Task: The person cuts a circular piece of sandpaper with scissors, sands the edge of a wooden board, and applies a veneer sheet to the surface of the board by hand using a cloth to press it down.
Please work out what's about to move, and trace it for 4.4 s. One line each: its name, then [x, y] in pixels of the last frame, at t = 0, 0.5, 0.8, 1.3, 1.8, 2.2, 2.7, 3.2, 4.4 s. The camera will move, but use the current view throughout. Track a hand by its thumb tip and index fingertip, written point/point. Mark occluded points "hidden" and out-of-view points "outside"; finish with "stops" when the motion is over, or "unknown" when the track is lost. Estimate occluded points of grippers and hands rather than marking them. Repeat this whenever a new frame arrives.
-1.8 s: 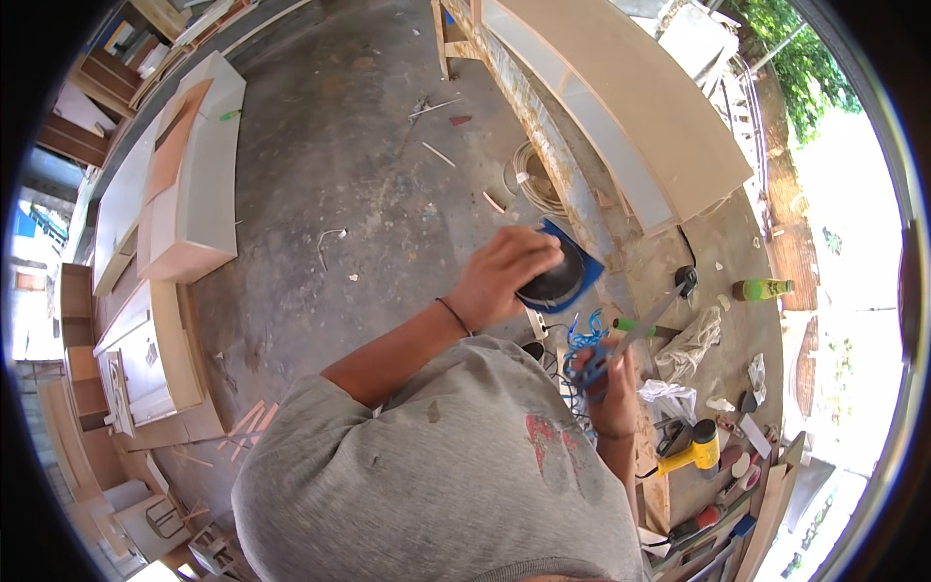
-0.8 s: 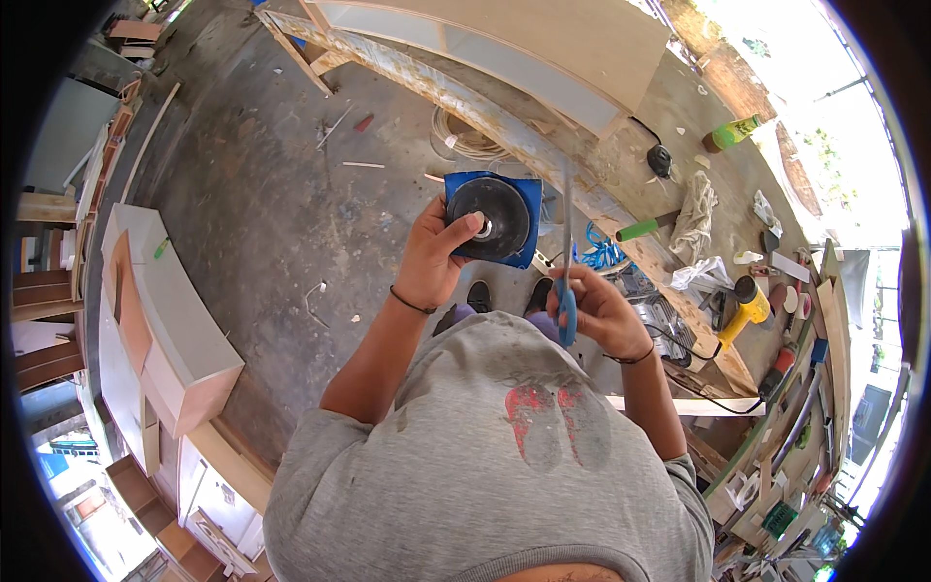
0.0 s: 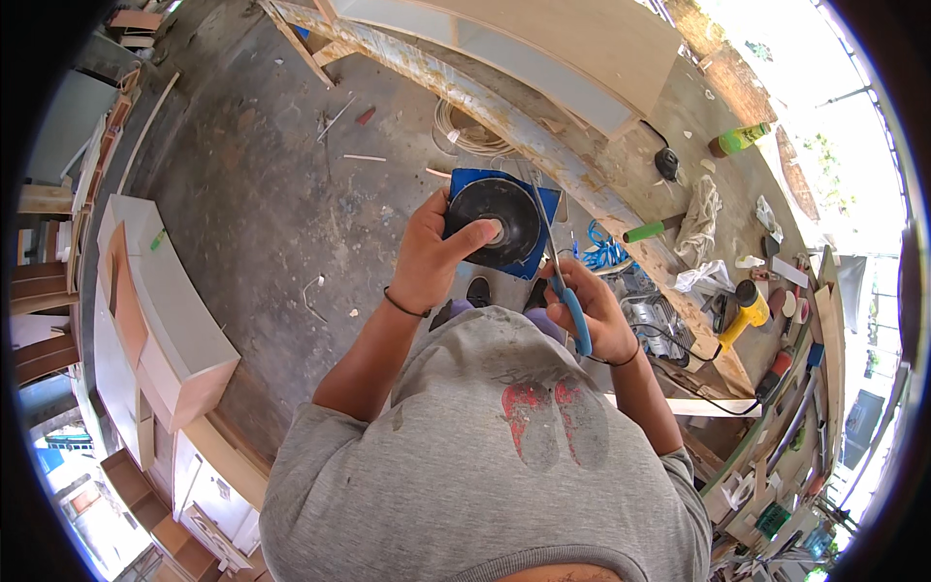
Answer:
black backing disc with sandpaper: [496, 223] [492, 229] [499, 236] [510, 238] [511, 251] [508, 257] [520, 216] [519, 207] [523, 244]
blue-handled scissors: [559, 274] [552, 277] [555, 278] [564, 279] [569, 282] [570, 285] [578, 265] [564, 262] [579, 272]
left hand: [492, 223]/[488, 197] [489, 234]/[490, 197] [493, 239]/[496, 209] [512, 242]/[510, 215] [515, 263]/[516, 232] [517, 274]/[525, 236] [489, 210]/[508, 181] [516, 209]/[511, 195] [527, 253]/[512, 226]
right hand: [545, 310]/[542, 277] [533, 315]/[536, 283] [534, 315]/[538, 284] [541, 311]/[549, 285] [547, 313]/[551, 278] [553, 321]/[554, 278] [548, 307]/[554, 276] [531, 298]/[540, 252] [559, 321]/[570, 252]

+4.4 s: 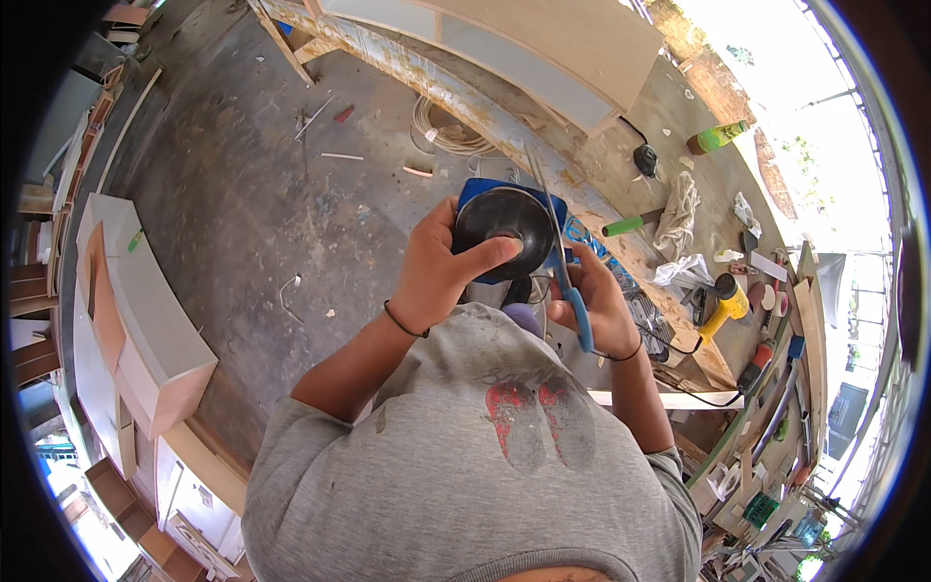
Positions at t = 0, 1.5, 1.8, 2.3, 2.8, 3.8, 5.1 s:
black backing disc with sandpaper: [505, 233] [510, 245] [507, 250] [509, 263] [515, 220] [504, 244] [508, 225]
blue-handled scissors: [561, 262] [566, 271] [565, 276] [566, 284] [564, 264] [562, 278] [559, 269]
left hand: [509, 242]/[494, 215] [520, 261]/[507, 228] [521, 267]/[516, 228] [521, 289]/[519, 250] [493, 221]/[486, 189] [515, 262]/[500, 201] [509, 233]/[506, 202]
right hand: [542, 310]/[551, 243] [543, 314]/[564, 234] [548, 321]/[567, 242] [549, 338]/[563, 254] [531, 305]/[562, 249] [542, 326]/[564, 256] [524, 313]/[539, 262]

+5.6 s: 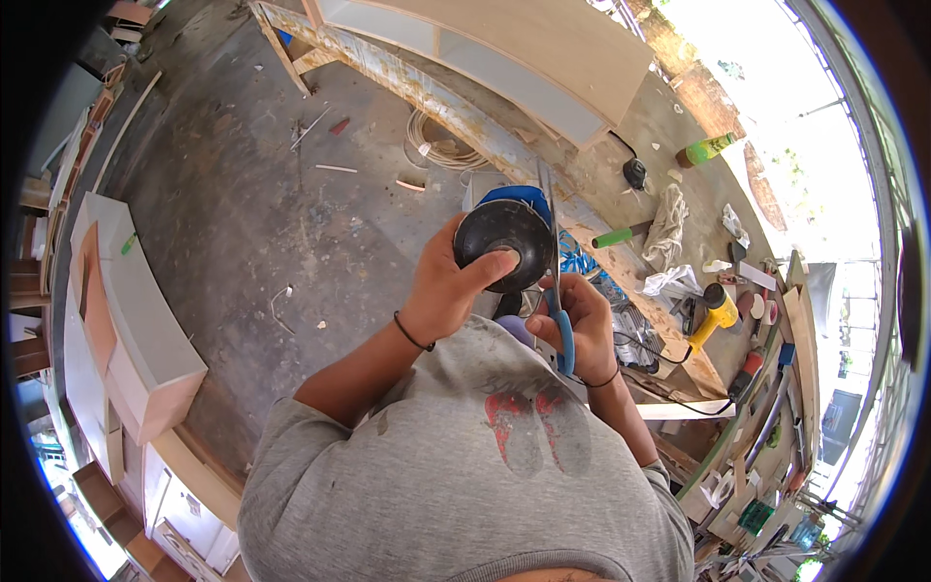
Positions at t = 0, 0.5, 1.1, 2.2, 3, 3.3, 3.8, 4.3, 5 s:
black backing disc with sandpaper: [503, 244] [498, 260] [509, 279] [518, 260] [558, 264] [592, 260] [663, 253] [687, 245] [673, 240]
blue-handled scissors: [556, 282] [554, 289] [563, 299] [568, 285] [594, 289] [615, 290] [651, 283] [701, 254] [685, 228]
left hand: [505, 250]/[505, 225] [504, 273]/[503, 240] [514, 301]/[516, 266] [531, 264]/[531, 237] [569, 290]/[568, 253] [597, 287]/[596, 250] [659, 278]/[651, 249] [685, 256]/[672, 233] [645, 254]/[676, 251]
right hand: [525, 327]/[540, 280] [538, 334]/[560, 268] [544, 347]/[569, 265] [547, 334]/[578, 269] [588, 338]/[606, 275] [617, 336]/[625, 279] [659, 317]/[661, 271] [710, 285]/[697, 241] [675, 236]/[693, 230]

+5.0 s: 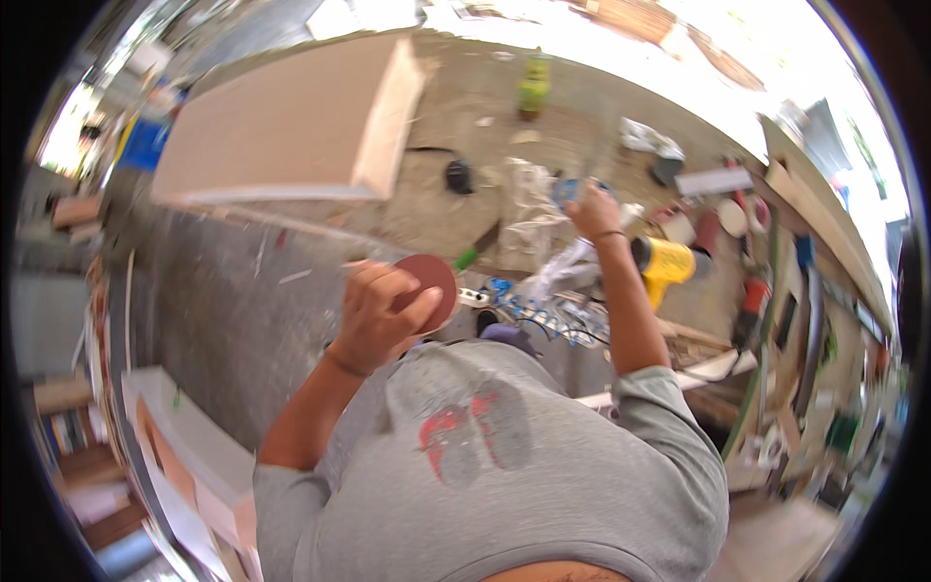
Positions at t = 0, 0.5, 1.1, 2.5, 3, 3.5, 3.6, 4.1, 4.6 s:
black backing disc with sandpaper: [422, 292] [464, 263] [446, 278] [458, 277] [554, 236] [538, 216] [538, 216] [538, 216] hidden
off-white cloth rag: [531, 207] [531, 207] [559, 167] [611, 135] stops
small wooden block with one white face: [676, 228] [676, 228] [676, 228] [676, 228] [676, 228] [694, 194] [688, 182] [397, 247] [259, 341]
left hand: [423, 312]/[436, 301] [470, 283]/[455, 255] [460, 292]/[437, 266] [463, 274]/[449, 263] [542, 237]/[534, 228] [482, 268]/[478, 252] [487, 264]/[485, 249] [416, 272]/[425, 266] [250, 346]/[257, 340]
right hand: [566, 203]/[592, 180] [576, 195]/[601, 181] [539, 178]/[570, 162] [713, 300]/[720, 289] [666, 241]/[672, 214] [697, 213]/[714, 192] [704, 196]/[713, 176] [410, 276]/[412, 223] [265, 346]/[257, 322]

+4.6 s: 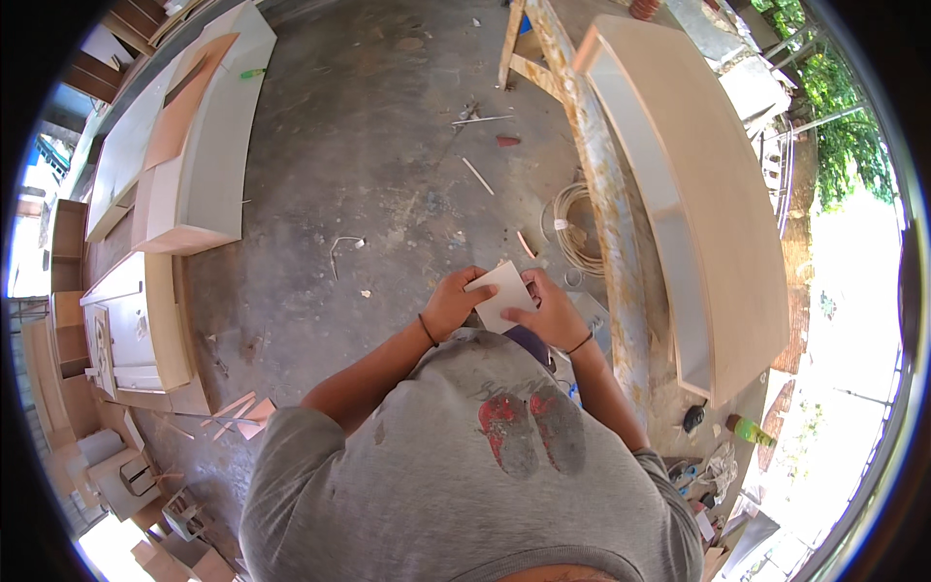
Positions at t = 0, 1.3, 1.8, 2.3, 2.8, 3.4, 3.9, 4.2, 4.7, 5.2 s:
small wooden block with one white face: [502, 295] [501, 172] [463, 153] [426, 43] outside [405, 26] outside outside outside [630, 7]
folded red sandpaper scrap with blue back: [508, 140] [507, 149] [459, 136] [374, 50] [408, 46] [392, 32] outside outside [603, 36] [619, 7]
left hand: [495, 291]/[498, 288] [379, 211]/[357, 233] [372, 195]/[352, 209] [383, 66]/[384, 73] [410, 67]/[422, 58] [383, 62]/[387, 66] [458, 20]/[468, 11] outside/[568, 4] [601, 25]/[608, 34] [621, 25]/[635, 28]
right hand: [508, 317]/[522, 279] [504, 169]/[502, 164] [474, 163]/[469, 154] [445, 53]/[431, 40] [444, 13]/[451, 4] [416, 51]/[414, 37] [478, 3]/[487, 8] [550, 14]/outside [647, 21]/[659, 23] [625, 31]/[631, 24]

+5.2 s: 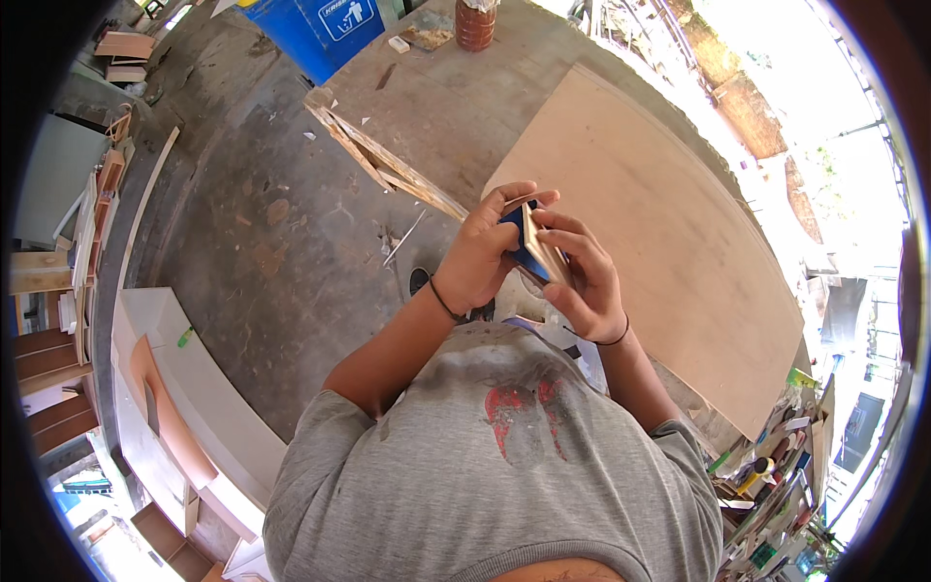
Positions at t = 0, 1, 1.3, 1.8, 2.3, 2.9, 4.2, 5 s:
small wooden block with one white face: [543, 247] [532, 230] [541, 206] [525, 230] [526, 240] [524, 253] [523, 208] [520, 201]
folded red sandpaper scrap with blue back: [519, 240] [501, 236] [514, 216] [508, 276] [499, 231] [508, 205] [491, 232] [511, 240]
left hand: [524, 223]/[535, 187] [486, 200]/[527, 197] [520, 231]/[528, 192] [483, 212]/[528, 211] [483, 191]/[530, 203] [516, 221]/[531, 218] [485, 188]/[514, 190] [506, 210]/[519, 206]
right hand: [554, 288]/[544, 234] [542, 276]/[530, 250] [532, 255]/[535, 223] [532, 283]/[519, 257] [543, 290]/[526, 285] [560, 290]/[550, 222] [512, 243]/[544, 168] [508, 252]/[544, 167]

